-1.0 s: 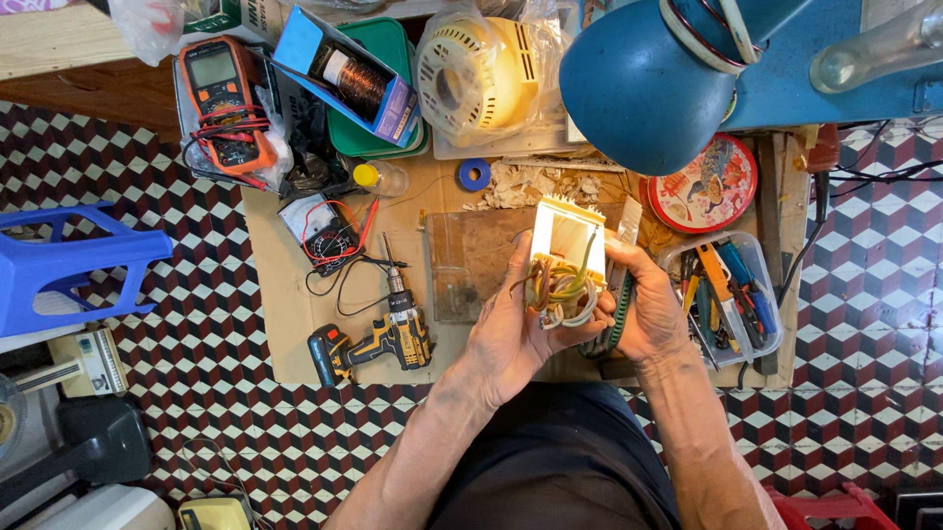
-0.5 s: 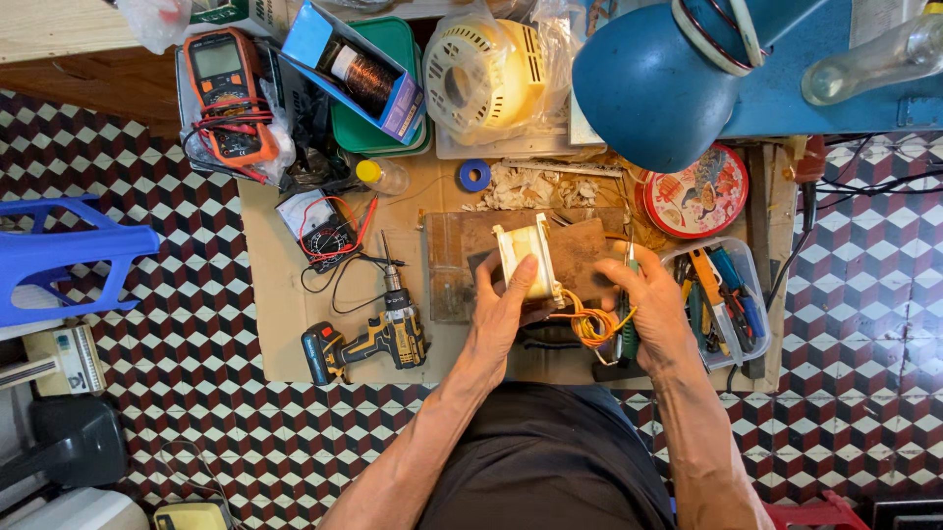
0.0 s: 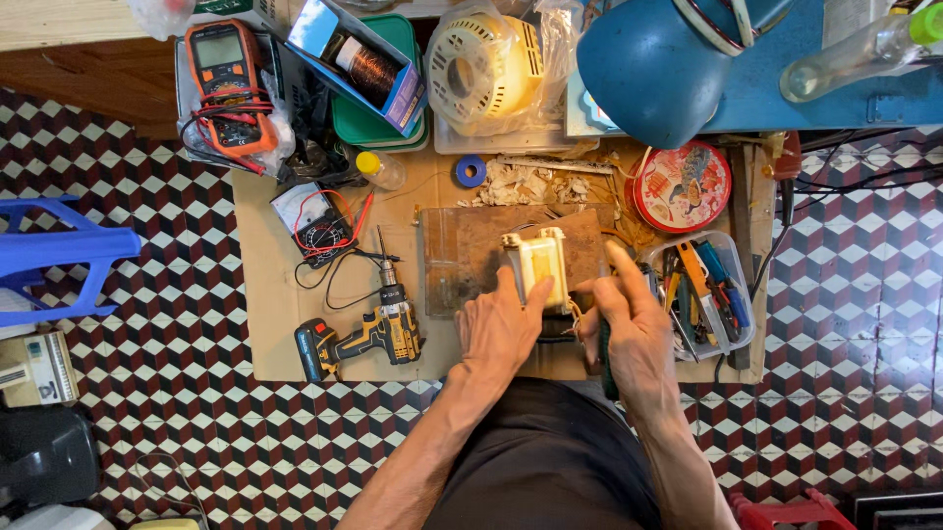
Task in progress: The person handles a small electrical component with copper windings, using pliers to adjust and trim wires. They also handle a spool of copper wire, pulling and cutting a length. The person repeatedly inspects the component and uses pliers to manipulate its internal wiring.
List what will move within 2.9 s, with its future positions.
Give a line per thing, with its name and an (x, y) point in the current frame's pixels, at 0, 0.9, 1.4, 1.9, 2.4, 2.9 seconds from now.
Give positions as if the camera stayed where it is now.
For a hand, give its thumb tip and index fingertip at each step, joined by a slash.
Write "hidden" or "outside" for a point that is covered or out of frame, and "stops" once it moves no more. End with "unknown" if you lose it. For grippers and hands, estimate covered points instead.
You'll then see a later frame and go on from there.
green-handled utility knife: (606, 336) (574, 326) (555, 296) (562, 295) (579, 292) (660, 333)
left hand: (539, 285)/(502, 266) (536, 264)/(539, 260) (535, 266)/(535, 258) (534, 268)/(537, 267) (533, 268)/(535, 265) (526, 263)/(533, 263)
right hand: (605, 283)/(606, 252) (567, 280)/(556, 257) (548, 282)/(559, 255) (559, 312)/(571, 276) (574, 303)/(577, 276) (640, 334)/(643, 316)

